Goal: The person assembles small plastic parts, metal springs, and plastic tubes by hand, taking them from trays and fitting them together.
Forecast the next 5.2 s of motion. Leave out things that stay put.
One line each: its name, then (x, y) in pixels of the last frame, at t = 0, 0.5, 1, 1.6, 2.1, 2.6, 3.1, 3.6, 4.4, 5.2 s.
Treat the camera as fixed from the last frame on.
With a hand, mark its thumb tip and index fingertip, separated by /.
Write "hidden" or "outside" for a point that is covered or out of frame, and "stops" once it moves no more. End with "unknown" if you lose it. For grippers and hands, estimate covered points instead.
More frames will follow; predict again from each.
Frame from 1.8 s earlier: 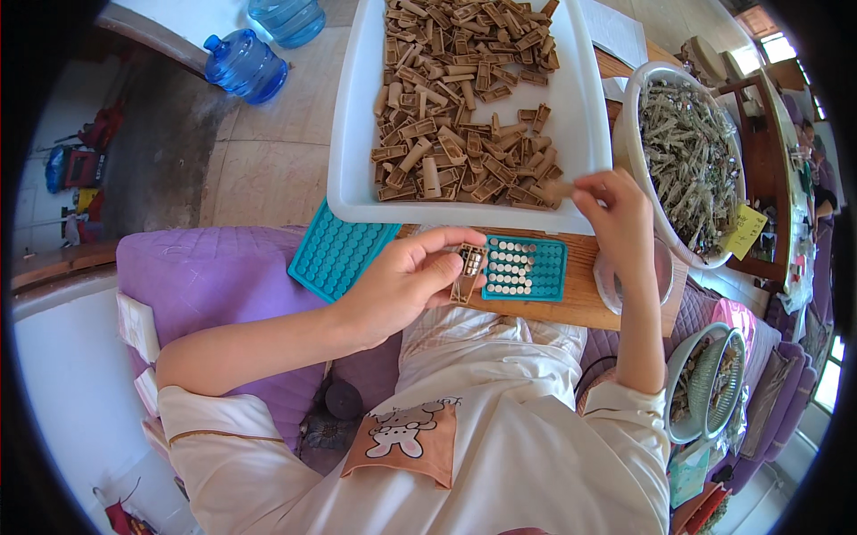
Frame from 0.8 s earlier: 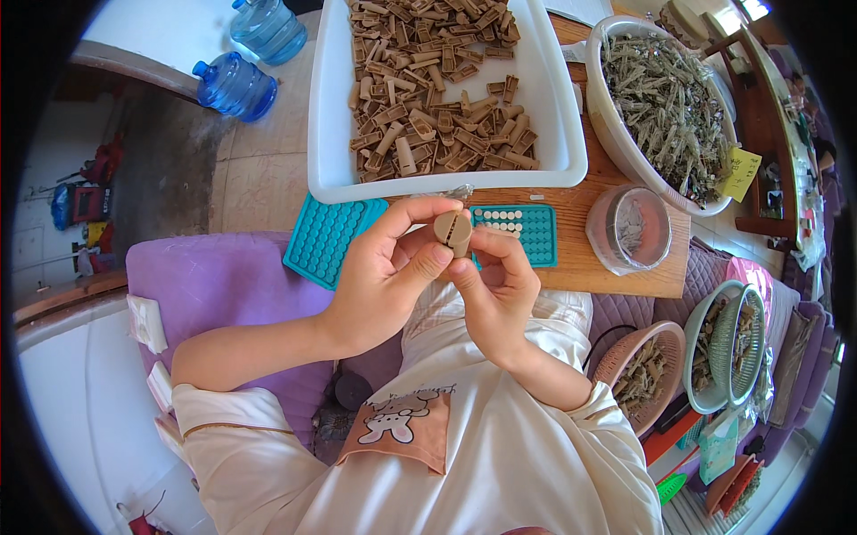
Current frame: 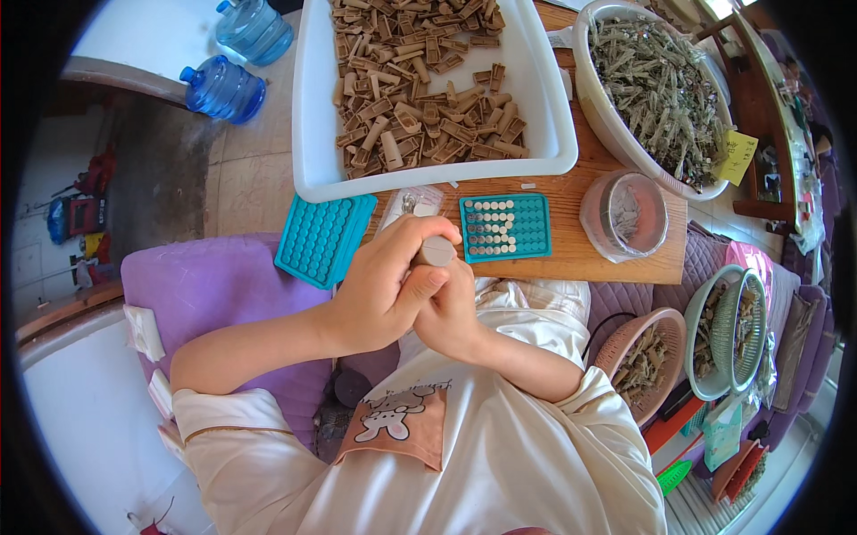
brown plastic half shell with battery module: (435, 247) (425, 240) (424, 233) (427, 244) (430, 257) (435, 274) (430, 277) (429, 259) (419, 228) (426, 312)
brown plastic half shell cover: (437, 255) (429, 243) (428, 237) (430, 247) (434, 260) (439, 277) (434, 280) (433, 261) (423, 231) (429, 315)
bundled LED wire string: (410, 203) hidden hidden (416, 308) (408, 321) hidden hidden hidden hidden (457, 238)
small clear plastic tab: hidden hidden hidden (576, 208) (448, 248) (462, 263) (450, 270) (449, 246) hidden hidden
left hand: (447, 276)/(451, 237) (418, 244)/(439, 216) (419, 231)/(434, 211) (413, 218)/(440, 232) (420, 232)/(446, 242) (442, 252)/(457, 248) (439, 254)/(459, 254) (427, 229)/(451, 237) (429, 245)/(432, 216) (468, 348)/(457, 284)
right hand: (400, 272)/(404, 264) (506, 279)/(497, 258) (617, 200)/(616, 196) (590, 213)/(581, 201) (460, 249)/(464, 232) (474, 262)/(481, 251) (464, 264)/(467, 258) (461, 247)/(467, 238) (472, 219)/(472, 211) (421, 320)/(400, 320)

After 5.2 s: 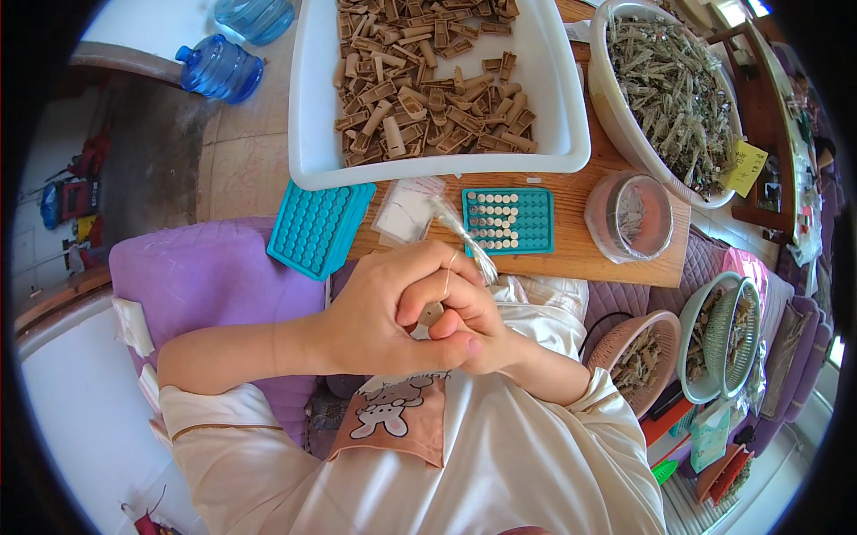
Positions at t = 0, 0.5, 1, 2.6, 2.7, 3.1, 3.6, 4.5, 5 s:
bundled LED wire string: (465, 238) (556, 275) hidden hidden hidden hidden hidden hidden hidden
brown plastic half shell: hidden hidden hidden (389, 181) (389, 182) hidden hidden hidden (415, 266)
bundled LED wire string with module: hidden hidden hidden hidden hidden (768, 128) (741, 129) (706, 129) (461, 270)
left hand: (472, 354)/(462, 286) (451, 316)/(448, 277) (464, 126)/(470, 115) (401, 148)/(419, 171) (403, 149)/(420, 172) unknown
right hand: (425, 325)/(402, 323) (548, 317)/(539, 302) (661, 340)/(661, 340) unknown

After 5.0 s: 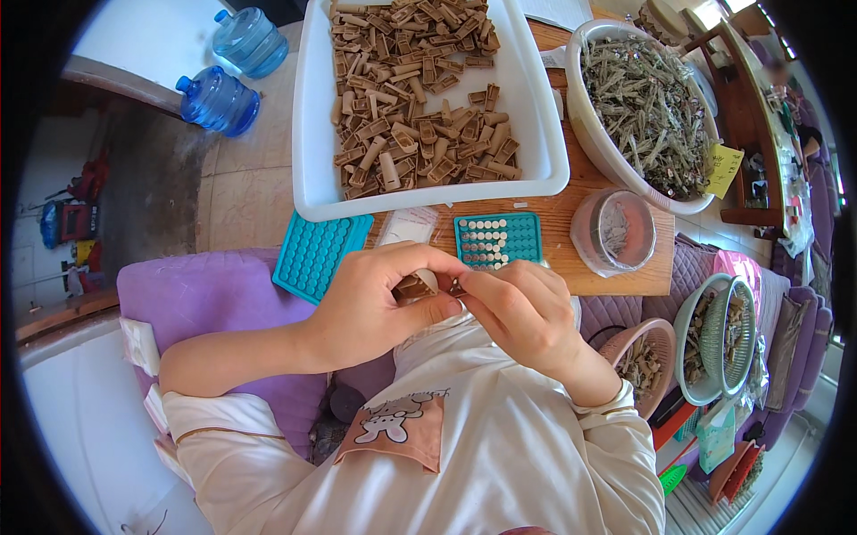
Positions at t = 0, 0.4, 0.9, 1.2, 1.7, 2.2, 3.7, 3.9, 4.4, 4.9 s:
brown plastic half shell: (414, 285) (408, 275) (412, 255) (437, 261) (428, 252) (421, 237) (442, 269) (442, 271) (439, 265) (433, 258)
bundled LED wire string with module: (455, 286) (456, 278) (472, 267) (448, 268) (424, 248) (420, 232) (445, 257) (445, 259) (442, 254) (436, 248)
silver button battery: hidden hidden hidden hidden hidden hidden hidden (477, 262) (451, 257) (438, 252)
left hand: (451, 308)/(457, 271) (449, 293)/(445, 269) (410, 233)/(444, 236) (441, 276)/(457, 237) (431, 260)/(444, 208) (412, 222)/(426, 195) (443, 264)/(451, 240) (445, 271)/(453, 244) (439, 260)/(451, 240) (433, 256)/(444, 235)
right hand: (478, 301)/(474, 276) (466, 293)/(472, 269) (468, 282)/(487, 265) (455, 279)/(467, 272) (445, 279)/(454, 263) (436, 269)/(447, 224) (509, 228)/(510, 214) (478, 257)/(490, 243) (455, 282)/(455, 272) (447, 294)/(443, 280)

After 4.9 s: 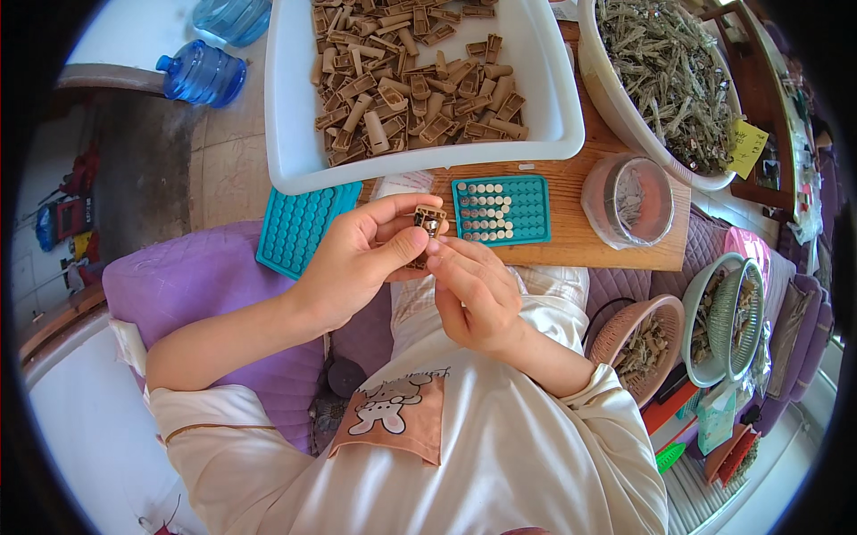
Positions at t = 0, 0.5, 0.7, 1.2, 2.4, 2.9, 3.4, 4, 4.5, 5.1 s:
brown plastic half shell: (426, 234) (437, 228) (432, 225) (437, 242) (433, 249) (430, 230) (433, 243) (444, 257) (414, 209) (399, 166)
bundled LED wire string with module: (428, 222) hidden hidden hidden hidden hidden hidden hidden hidden (398, 156)
silver button battery: hidden hidden hidden hidden hidden (498, 218) (438, 249) hidden hidden hidden
brown plastic half shell cover: hidden hidden hidden hidden hidden hidden hidden hidden (454, 69) (483, 168)
left hand: (425, 232)/(438, 206) (429, 245)/(448, 214) (425, 233)/(447, 209) (440, 251)/(450, 223) (432, 255)/(450, 243) (430, 234)/(443, 215) (427, 259)/(441, 232) (440, 267)/(459, 250) (418, 206)/(431, 183) (385, 160)/(402, 127)
right hand: (443, 273)/(437, 260) (526, 200)/(530, 184) (516, 204)/(516, 186) (468, 245)/(488, 236) (513, 208)/(518, 190) (497, 224)/(512, 203) (449, 252)/(458, 240) (468, 235)/(447, 199) (481, 61)/(469, 56) (490, 186)/(472, 138)

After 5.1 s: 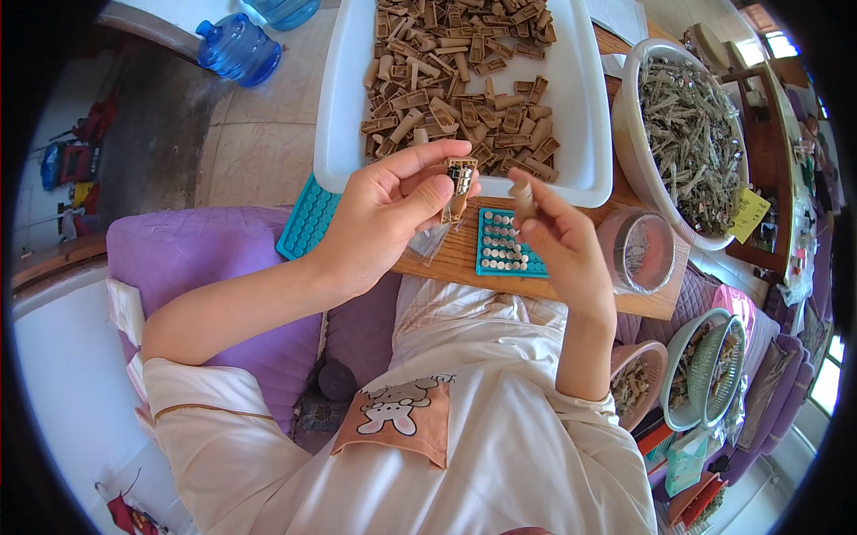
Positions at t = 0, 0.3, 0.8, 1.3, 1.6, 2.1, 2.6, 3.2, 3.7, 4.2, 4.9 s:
brown plastic half shell: (457, 189) (472, 193) (474, 220) (462, 243) (462, 239) (492, 280) (459, 301) (467, 262) (446, 225) (459, 248) (453, 242)
bundled LED wire string with module: (458, 179) (450, 170) (431, 151) (416, 149) (449, 172) hidden hidden hidden hidden (456, 291) (452, 283)
brown plastic half shell cover: (522, 203) (517, 215) (491, 220) (459, 256) (457, 251) (490, 294) (456, 313) (465, 270) (446, 232) (459, 254) (455, 249)
left hand: (448, 180)/(464, 153) (472, 218)/(478, 164) (472, 244)/(482, 193) (490, 297)/(483, 226) (481, 285)/(482, 230) (486, 362)/(523, 250) (478, 383)/(511, 238) (470, 308)/(481, 244) (441, 222)/(455, 215) (460, 246)/(466, 239) (456, 228)/(468, 233)
right hand: (527, 220)/(516, 174) (508, 242)/(508, 196) (466, 246)/(480, 212) (411, 262)/(419, 239) (405, 256)/(412, 240) (449, 294)/(473, 247) (434, 329)/(440, 285) (485, 283)/(489, 201) (564, 254)/(567, 234) (619, 243)/(619, 240) (656, 242)/(652, 242)

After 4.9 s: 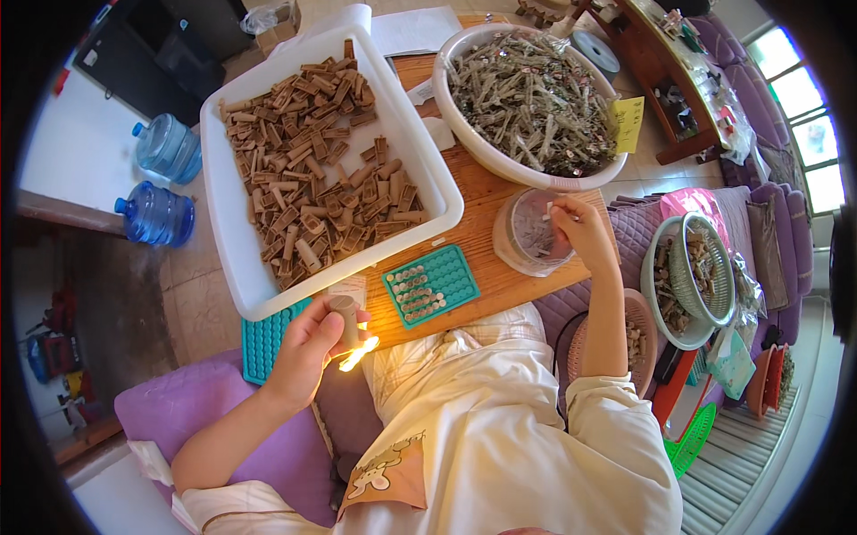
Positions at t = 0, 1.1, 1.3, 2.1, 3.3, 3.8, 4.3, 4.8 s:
brown plastic half shell: (343, 322) (361, 333) (363, 341) (370, 357) hidden hidden hidden hidden
bundled LED wire string with module: (358, 353) (346, 385) (332, 395) (334, 404) hidden hidden hidden hidden
brown plastic half shell cover: (347, 326) (364, 334) (366, 342) (372, 359) hidden hidden hidden hidden
small clear plastic tab: (546, 215) (380, 311) (377, 327) hidden hidden hidden hidden hidden
brown plastic half shell: hidden hidden hidden hidden (292, 217) (326, 312) (336, 312) (339, 317)
bundled LED wire string with module: hidden hidden hidden hidden hidden (550, 114) (623, 86) (658, 22)
left hand: (336, 312)/(354, 309) (353, 314)/(379, 317) (358, 319)/(385, 328) (376, 332)/(386, 347) (299, 225)/(298, 211) (330, 308)/(344, 293) (339, 308)/(352, 294) (343, 312)/(356, 297)
right hand: (551, 211)/(548, 214) (400, 308)/(380, 296) (395, 326)/(375, 313) (391, 337)/(388, 330) (600, 202)/(600, 191) (549, 122)/(552, 119) (643, 42)/(634, 38) (673, 13)/(666, 8)

